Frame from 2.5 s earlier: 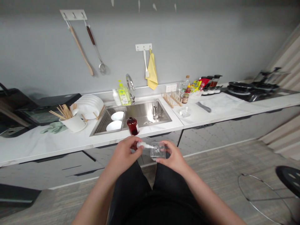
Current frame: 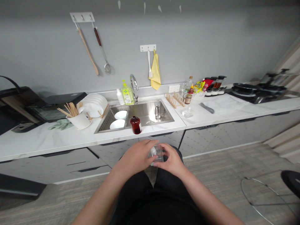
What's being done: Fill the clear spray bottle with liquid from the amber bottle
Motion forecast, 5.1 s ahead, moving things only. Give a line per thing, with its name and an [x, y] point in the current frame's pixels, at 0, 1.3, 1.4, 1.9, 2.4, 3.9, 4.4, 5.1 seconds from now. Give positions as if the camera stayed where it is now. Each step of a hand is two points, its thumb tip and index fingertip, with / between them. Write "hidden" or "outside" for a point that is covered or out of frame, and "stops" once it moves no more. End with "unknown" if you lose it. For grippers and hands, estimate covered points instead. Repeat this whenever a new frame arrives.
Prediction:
clear square spray bottle: [157, 154] [188, 116] [188, 115] [184, 111] [184, 110] hidden hidden hidden
white spray nozzle with tube: [153, 151] [187, 112] [187, 112] hidden hidden hidden hidden hidden
amber bottle: [136, 126] [136, 126] [136, 126] [136, 126] [136, 126] [180, 112] [177, 112] [176, 110]
left hand: [153, 156]/[161, 144] [119, 125]/[117, 124] [120, 126]/[118, 125] [120, 127]/[118, 126] stops
right hand: [153, 164]/[156, 147] [190, 120]/[193, 116] [190, 120]/[192, 115] [186, 115]/[188, 111] [188, 114]/[189, 110] [175, 114]/[181, 110] [176, 112]/[183, 109] [173, 113]/[183, 106]

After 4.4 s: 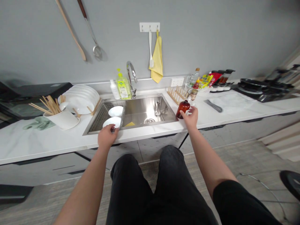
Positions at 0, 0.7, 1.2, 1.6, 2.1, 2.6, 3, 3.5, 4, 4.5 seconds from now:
clear square spray bottle: hidden hidden hidden hidden [190, 109] [190, 109] [190, 109] [191, 107] [194, 129] [171, 195]
white spray nozzle with tube: hidden hidden hidden hidden hidden hidden hidden hidden [188, 127] [163, 169]
amber bottle: [183, 110] [181, 108] [182, 108] [184, 108] [162, 124] stops
left hand: [118, 128]/[116, 126] [117, 128]/[115, 127] [117, 129]/[115, 127] [117, 128]/[115, 127] [117, 129]/[116, 127] [116, 129]/[116, 127] [117, 129]/[116, 128] [116, 129]/[116, 128] [117, 129]/[116, 127] [166, 177]/[171, 161]
right hand: [182, 111]/[190, 108] [178, 112]/[190, 104] [178, 113]/[187, 107] [180, 112]/[190, 108] [158, 129]/[161, 119] [157, 130]/[160, 120] [174, 120]/[179, 116] [185, 110]/[197, 106] [191, 136]/[194, 129] [169, 189]/[160, 160]

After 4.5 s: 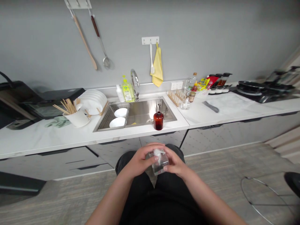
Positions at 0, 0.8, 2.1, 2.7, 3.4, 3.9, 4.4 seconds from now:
clear square spray bottle: [160, 163] [158, 166] [159, 167] [158, 167] [158, 162] [159, 162] [156, 156]
white spray nozzle with tube: [157, 153] [156, 156] [155, 158] [154, 157] [150, 151] [151, 151] [145, 149]
left hand: [159, 157]/[164, 147] [158, 163]/[151, 142] [155, 163]/[155, 145] [156, 164]/[154, 147] [152, 154]/[151, 145] [153, 154]/[152, 146] [146, 152]/[146, 146]
right hand: [163, 168]/[156, 148] [156, 176]/[154, 152] [156, 177]/[154, 152] [156, 179]/[153, 152] [153, 171]/[154, 152] [154, 169]/[155, 150] [154, 165]/[155, 149]

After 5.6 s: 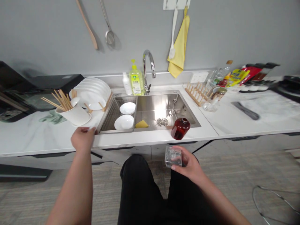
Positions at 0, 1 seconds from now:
clear square spray bottle: [173, 157] [177, 191]
left hand: [95, 128]/[88, 130] [177, 210]/[166, 172]
right hand: [171, 167]/[172, 149] [178, 214]/[175, 178]

